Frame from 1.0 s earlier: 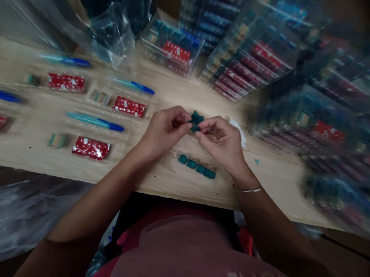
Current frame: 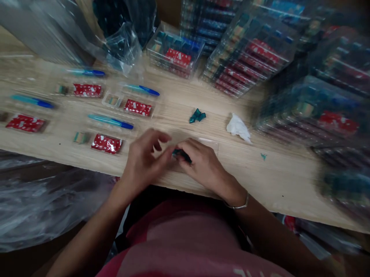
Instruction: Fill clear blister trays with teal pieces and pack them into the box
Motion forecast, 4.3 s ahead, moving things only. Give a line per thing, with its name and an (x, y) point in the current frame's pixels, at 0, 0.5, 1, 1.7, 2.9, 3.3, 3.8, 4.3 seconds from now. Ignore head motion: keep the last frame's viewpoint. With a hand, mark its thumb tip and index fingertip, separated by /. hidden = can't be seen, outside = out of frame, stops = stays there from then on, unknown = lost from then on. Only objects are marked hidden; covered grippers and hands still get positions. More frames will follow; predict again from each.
clear blister tray: (197, 152) (197, 152) (197, 152) (197, 152) (234, 180) (238, 201) (169, 150) (162, 152)
blister tray with blue pen and red case: (104, 135) (104, 135) (104, 135) (104, 135) (172, 155) (181, 171) (171, 156) (162, 155)
small teal piece: (178, 154) (179, 162) (189, 182) (173, 161) (216, 180) (212, 204) (150, 145) (150, 142)
left hand: (173, 147)/(173, 143) (175, 172)/(172, 165) (197, 186)/(187, 177) (172, 174)/(174, 175) (193, 190)/(195, 172) (204, 208)/(226, 204) (149, 145)/(145, 133) (129, 140)/(128, 129)
right hand: (180, 155)/(174, 155) (183, 168)/(183, 167) (195, 183)/(194, 183) (175, 161)/(173, 164) (251, 209)/(255, 199) (265, 213)/(279, 224) (193, 149)/(189, 137) (171, 165)/(159, 127)

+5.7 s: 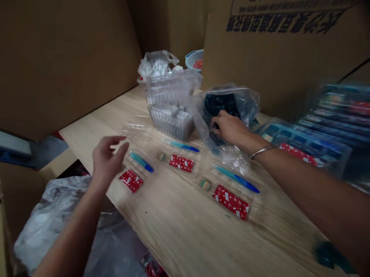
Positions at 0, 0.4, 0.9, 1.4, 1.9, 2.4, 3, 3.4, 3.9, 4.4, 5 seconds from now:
clear blister tray: (136, 132) (134, 132) (164, 174) outside outside outside stops
handful of teal pieces: (215, 125) (229, 117) outside outside outside stops
left hand: (128, 146)/(125, 143) (122, 135)/(117, 137) unknown
right hand: (211, 128)/(211, 126) (221, 117)/(216, 116) outside outside (360, 263)/(337, 240) outside outside outside outside outside outside

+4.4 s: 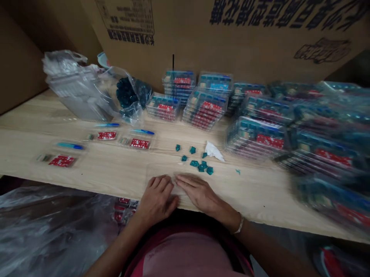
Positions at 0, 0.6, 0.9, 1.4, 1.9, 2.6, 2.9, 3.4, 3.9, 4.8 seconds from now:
crumpled white tissue: (214, 152) (217, 153) (213, 182) (221, 173) (226, 166) stops
small teal piece: (193, 150) (193, 150) (193, 150) (193, 150) (194, 152) (183, 209) (178, 185) stops
small teal piece: (178, 148) (178, 148) (178, 148) (178, 148) (178, 148) (178, 148) (178, 148) (179, 149) (175, 166) (190, 226)
left hand: (176, 197)/(175, 188) (181, 197)/(181, 187) (217, 189)/(214, 188) (177, 175)/(175, 172) (175, 184)/(173, 178) (187, 218)/(185, 217) (165, 192)/(166, 186) (165, 190)/(167, 185) (170, 173)/(171, 170) (193, 233)/(184, 230)
right hand: (183, 189)/(173, 183) (224, 161)/(217, 159) (216, 191)/(215, 191) (214, 156)/(208, 157) (194, 156)/(188, 151) (186, 219)/(186, 209) (179, 188)/(176, 190) (182, 156)/(176, 156) (176, 171)/(172, 166) (192, 238)/(201, 230)

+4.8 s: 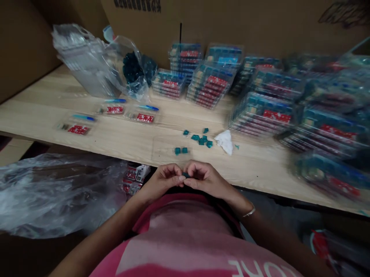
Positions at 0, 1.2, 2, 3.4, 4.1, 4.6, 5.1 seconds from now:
small teal piece: (185, 150) (185, 150) (185, 150) (185, 150) (186, 145) (187, 141) (188, 141)
small teal piece: (177, 151) (177, 151) (177, 151) (177, 151) (179, 146) (180, 143) (181, 143)
small teal piece: (185, 175) (174, 170) (171, 149) (169, 147) (172, 145) stops
small teal piece: (186, 132) (186, 132) (186, 132) (177, 168) (164, 149) (166, 145) (167, 146)
left hand: (186, 176)/(180, 178) (174, 172)/(172, 168) (165, 156)/(165, 150) (175, 162)/(174, 170) (156, 155)/(157, 154) (165, 151)/(164, 145) (165, 150)/(163, 142)
right hand: (185, 180)/(193, 177) (174, 175)/(177, 171) (169, 150)/(169, 152) (178, 169)/(174, 168) (169, 146)/(167, 147) (215, 134)/(210, 137) (198, 133)/(194, 133)

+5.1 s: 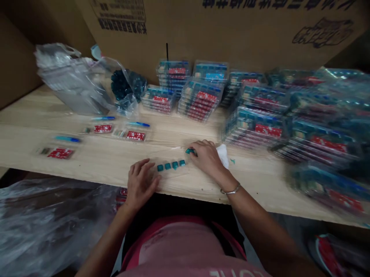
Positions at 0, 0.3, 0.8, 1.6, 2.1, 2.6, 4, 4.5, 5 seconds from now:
clear blister tray: (168, 165) (168, 165) (168, 165) (168, 165) (168, 165) (168, 165) (180, 199) (175, 204) (146, 153)
blister tray with blue pen and red case: (134, 132) (134, 132) (134, 132) (134, 132) (134, 132) (134, 132) (146, 155) stops
small teal piece: (160, 168) (160, 168) (160, 168) (160, 168) (160, 168) (160, 168) (176, 193) (158, 169) (143, 148)
small teal piece: (190, 151) (180, 175) (178, 194) (174, 204) (161, 207) (151, 185) (167, 195) (149, 170) (134, 149)
left hand: (157, 175)/(156, 167) (179, 176)/(176, 177) (179, 200)/(175, 194) (177, 211)/(172, 208) (156, 213)/(150, 213) (146, 188)/(143, 184) (152, 175)/(148, 159) (159, 206)/(167, 200) (131, 149)/(130, 144)
right hand: (192, 153)/(188, 152) (182, 174)/(181, 176) (181, 194)/(181, 193) (175, 212)/(180, 207) (161, 209)/(168, 202) (154, 187)/(151, 188) (182, 208)/(176, 197) (196, 204)/(181, 201) (156, 148)/(154, 135)

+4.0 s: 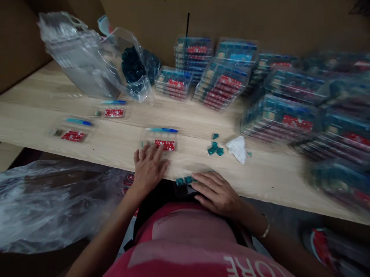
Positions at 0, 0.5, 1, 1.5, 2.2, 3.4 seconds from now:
clear blister tray: (194, 186) (190, 190) (160, 139) (161, 145) (169, 81) (172, 71)
blister tray with blue pen and red case: (160, 141) (160, 143) (160, 143) (159, 144) (167, 81) (172, 75)
small teal piece: (188, 180) (170, 156) (155, 134) (155, 141) hidden hidden
small teal piece: (180, 182) (162, 157) (146, 134) (146, 139) hidden hidden
left hand: (165, 161)/(161, 145) (173, 191)/(182, 187) (144, 134)/(143, 129) (144, 137)/(142, 126) (139, 132)/(136, 125) (179, 153)/(175, 147)
right hand: (196, 195)/(191, 184) (211, 192)/(198, 189) (170, 134)/(168, 121) (164, 164)/(158, 134) (169, 90)/(171, 73) (242, 158)/(238, 154)

